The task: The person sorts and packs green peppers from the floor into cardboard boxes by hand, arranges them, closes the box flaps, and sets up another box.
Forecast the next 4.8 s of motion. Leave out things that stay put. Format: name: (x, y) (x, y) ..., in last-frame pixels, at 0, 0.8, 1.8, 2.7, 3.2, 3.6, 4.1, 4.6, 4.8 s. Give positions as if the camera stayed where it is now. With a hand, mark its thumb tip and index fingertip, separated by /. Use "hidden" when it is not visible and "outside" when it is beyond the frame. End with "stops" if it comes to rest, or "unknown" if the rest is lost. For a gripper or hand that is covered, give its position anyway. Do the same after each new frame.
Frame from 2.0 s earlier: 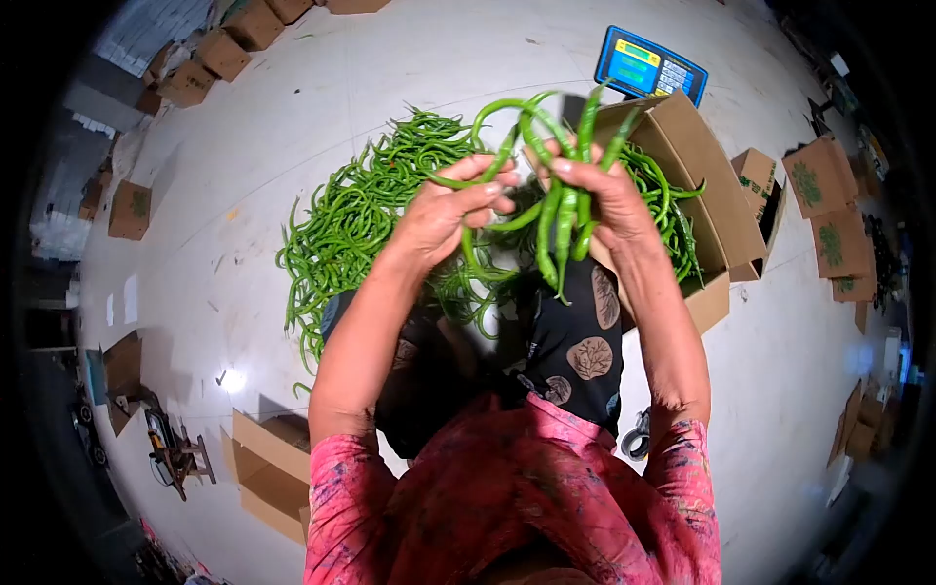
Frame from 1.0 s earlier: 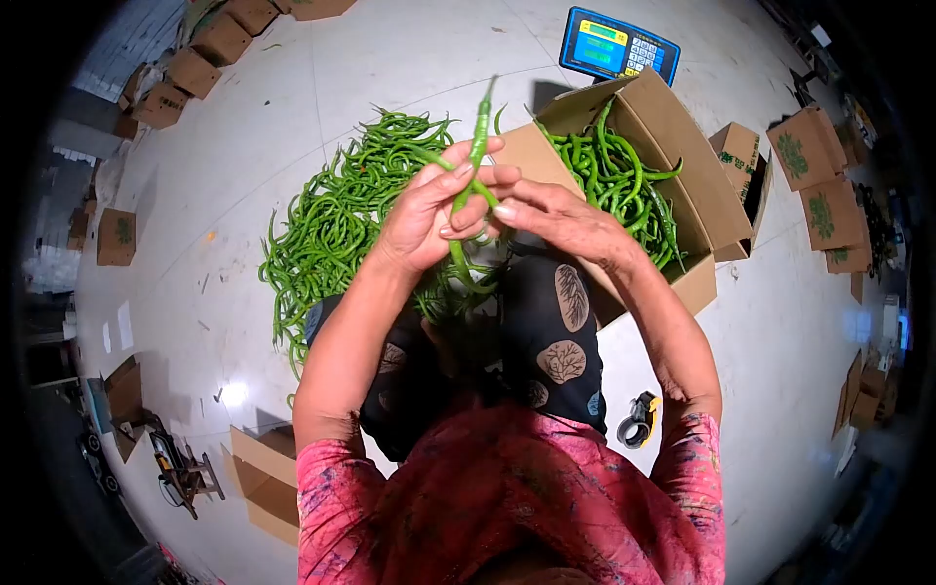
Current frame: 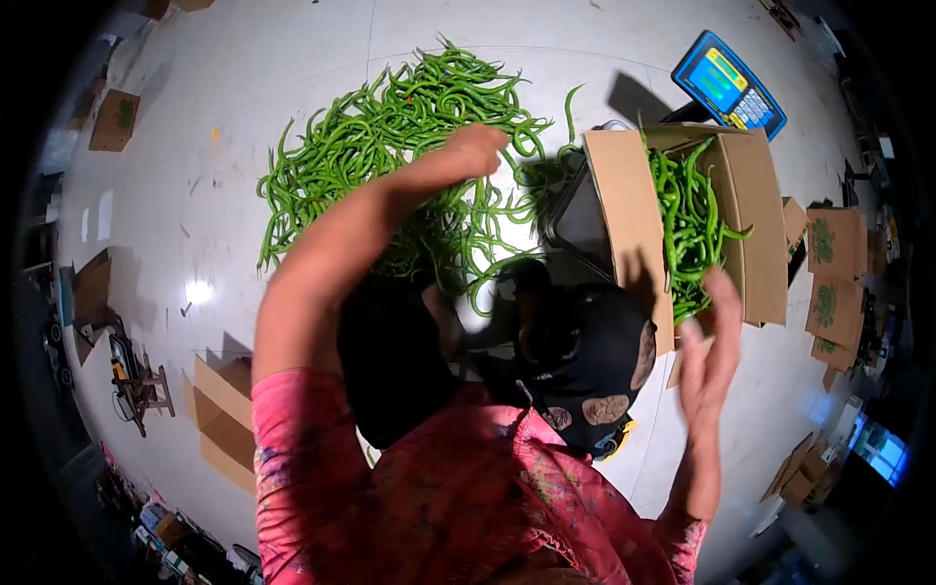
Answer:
bunch of green peppers: hidden hidden (466, 116) (392, 47) (401, 153) (422, 184) (397, 163) (433, 193) (441, 189)
bunch of green peppers with a red-tipped one: hidden hidden hidden hidden hidden (551, 202) (615, 171) (521, 186) (523, 164)
left hand: (495, 162)/(499, 147) (522, 203)/(531, 196) (477, 121)/(505, 108) (401, 49)/(419, 19) (384, 113)/(449, 55) (414, 160)/(465, 106) (408, 157)/(437, 101) (484, 171)/(484, 112) (499, 179)/(497, 119)
right hand: (688, 320)/(711, 276) (610, 367)/(622, 341) (600, 320)/(613, 294) (594, 334)/(608, 297) (564, 285)/(598, 208) (549, 196)/(527, 152) (634, 138)/(614, 133) (473, 209)/(491, 147) (467, 221)/(476, 165)

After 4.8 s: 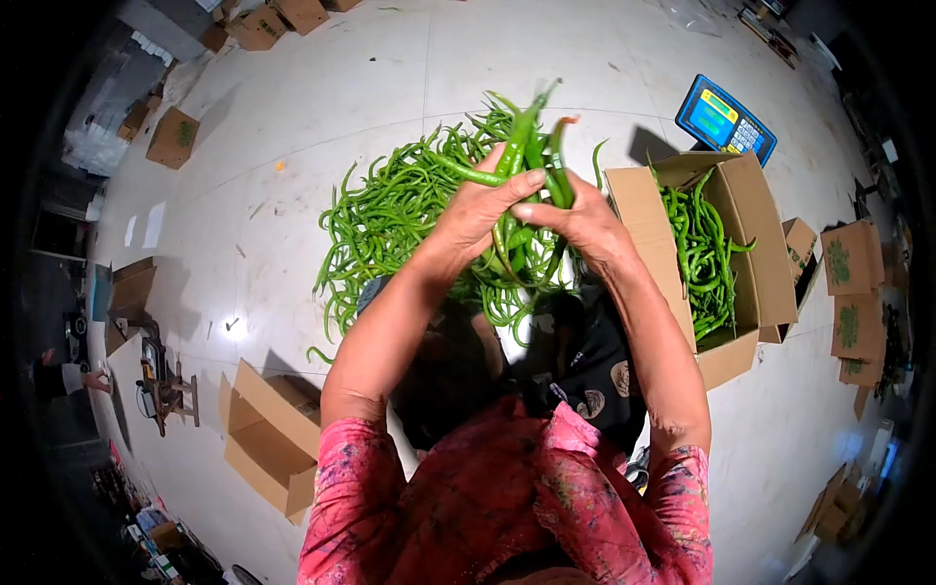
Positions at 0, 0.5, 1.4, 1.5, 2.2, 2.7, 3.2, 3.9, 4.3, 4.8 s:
bunch of green peppers: (506, 183) (521, 197) (465, 170) (479, 171) (529, 185) (548, 187) (610, 208) (719, 246) hidden hidden
bunch of green peppers with a red-tipped one: (557, 178) (573, 162) (754, 192) (774, 199) (698, 274) (715, 270) (702, 266) (725, 263) stops
left hand: (543, 173)/(539, 145) (550, 196)/(552, 164) (459, 135)/(479, 128) (471, 136)/(488, 131) (527, 148)/(540, 148) (551, 163)/(559, 163) (624, 181)/(629, 187) (639, 268)/(637, 257) (700, 284)/(707, 268) (599, 211)/(603, 209)
right hand: (522, 209)/(526, 178) (552, 168)/(546, 164) (777, 186)/(761, 159) (782, 201)/(775, 180) (712, 326)/(724, 283) (742, 284)/(744, 281) (717, 309)/(718, 288) (751, 302)/(765, 280) (671, 287)/(683, 266) (617, 292)/(617, 255)

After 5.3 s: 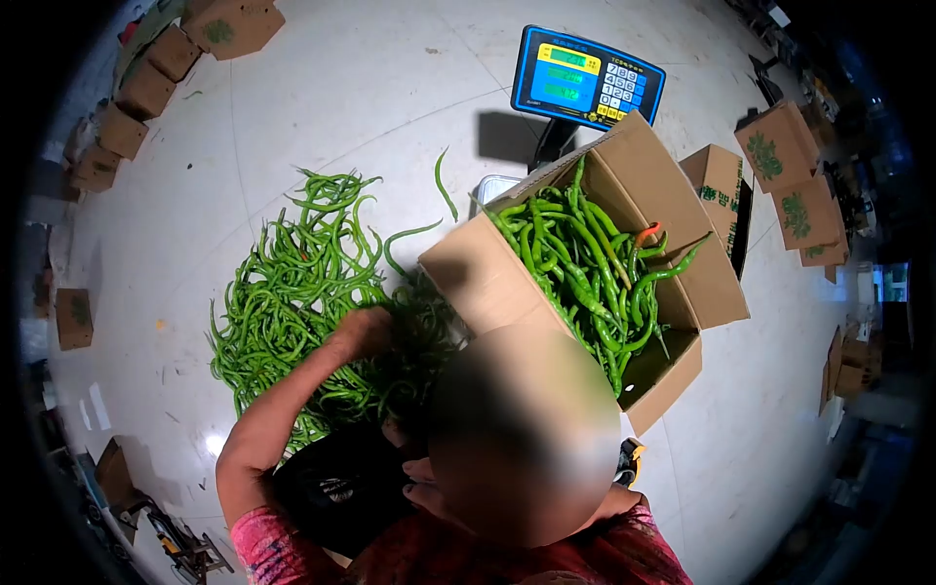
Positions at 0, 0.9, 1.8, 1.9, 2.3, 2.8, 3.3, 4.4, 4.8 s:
single long green pepper: (439, 181) (439, 181) (428, 247) hidden hidden hidden hidden hidden hidden
bunch of curly green peppers: hidden hidden hidden hidden hidden hidden (445, 331) (272, 289) (580, 235)
left hand: (384, 339)/(387, 327) (387, 245)/(388, 239) (414, 262)/(417, 251) (422, 292)/(429, 276) (423, 305)/(422, 302) (419, 377)/(429, 366) (431, 342)/(444, 314) (264, 295)/(265, 275) (658, 285)/(654, 222)
right hand: (439, 516)/(413, 489) (452, 437)/(461, 425) (615, 434)/(597, 430) (615, 436)/(596, 433) (466, 451)/(473, 445) (483, 471)/(485, 456) (477, 466)/(491, 459) (486, 488)/(490, 488) (500, 506)/(508, 506)

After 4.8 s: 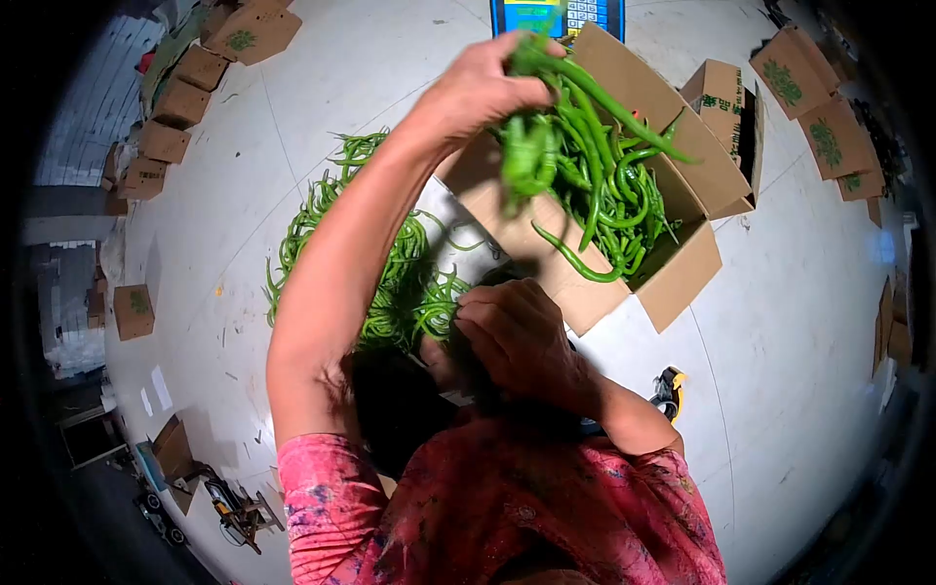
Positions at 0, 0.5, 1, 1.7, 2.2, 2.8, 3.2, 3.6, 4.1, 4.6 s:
handful of curved green peppers: hidden hidden hidden hidden hidden (396, 218) (342, 207) (285, 234) (305, 220) (326, 202)
left hand: (557, 95)/(556, 63) (443, 236)/(441, 233) (484, 291)/(483, 283) (463, 250)/(459, 228) (451, 219)/(450, 213) (402, 213)/(403, 204) (350, 203)/(348, 189) (281, 208)/(286, 198) (293, 201)/(298, 188) (309, 183)/(314, 170)
right hand: (467, 330)/(467, 318) (480, 323)/(480, 311) (485, 317)/(472, 306) (466, 305)/(474, 299) (465, 299)/(476, 293) (459, 291)/(468, 286) (471, 295)/(469, 288) (478, 300)/(473, 297) (459, 328)/(451, 317) (461, 325)/(453, 310)

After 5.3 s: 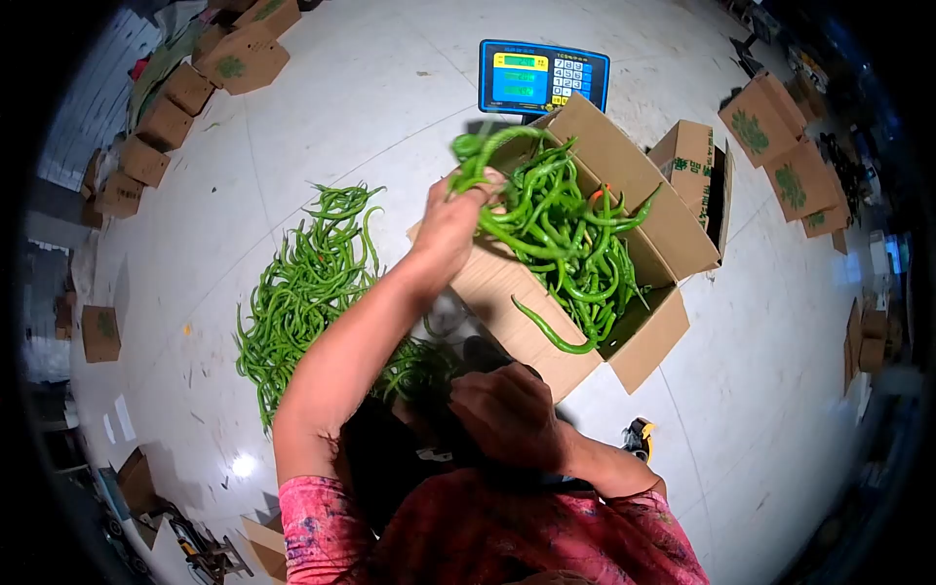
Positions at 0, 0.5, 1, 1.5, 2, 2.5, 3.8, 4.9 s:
handful of curved green peppers: (512, 193) (501, 203) (539, 198) (532, 231) (596, 273) (551, 240) hidden hidden
left hand: (494, 173)/(498, 173) (478, 177)/(498, 175) (549, 202)/(546, 184) (521, 206)/(547, 210) (613, 233)/(635, 230) (485, 238)/(458, 204) (292, 391)/(296, 369) (501, 356)/(483, 329)
right hand: (458, 410)/(460, 398) (449, 412)/(456, 399) (450, 409)/(456, 397) (445, 408)/(455, 396) (445, 410)/(459, 399) (463, 407)/(463, 399) (502, 403)/(505, 403) (570, 459)/(573, 459)

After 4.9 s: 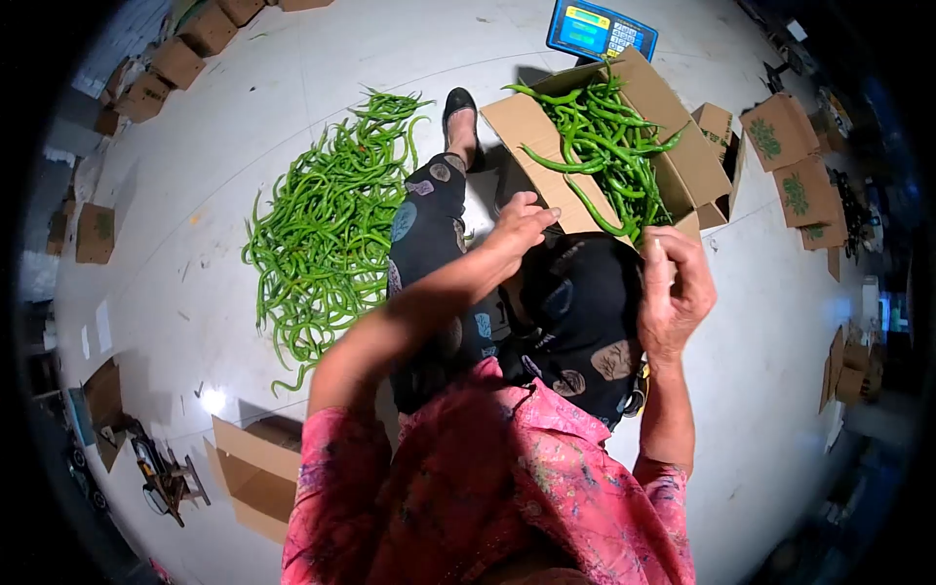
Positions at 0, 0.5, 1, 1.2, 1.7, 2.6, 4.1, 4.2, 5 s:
open cardboard box of green peppers: (610, 154) (608, 161) (584, 175) (585, 173) (606, 187) stops
few long green peppers: hidden hidden hidden hidden hidden hidden (594, 210) (591, 182) (603, 188)
left hand: (558, 209)/(536, 198) (574, 201)/(569, 191) (522, 154)/(520, 149) (536, 153)/(536, 151) (549, 155)/(550, 132) (614, 185)/(620, 146) (611, 215)/(606, 199) (601, 183)/(586, 164) (606, 182)/(604, 170)
right hand: (651, 242)/(655, 240) (712, 216)/(713, 212) (670, 200)/(677, 188) (670, 202)/(667, 201) (683, 222)/(678, 225) (685, 212)/(683, 190) (660, 196)/(651, 182) (669, 188)/(660, 171) (644, 203)/(630, 195)

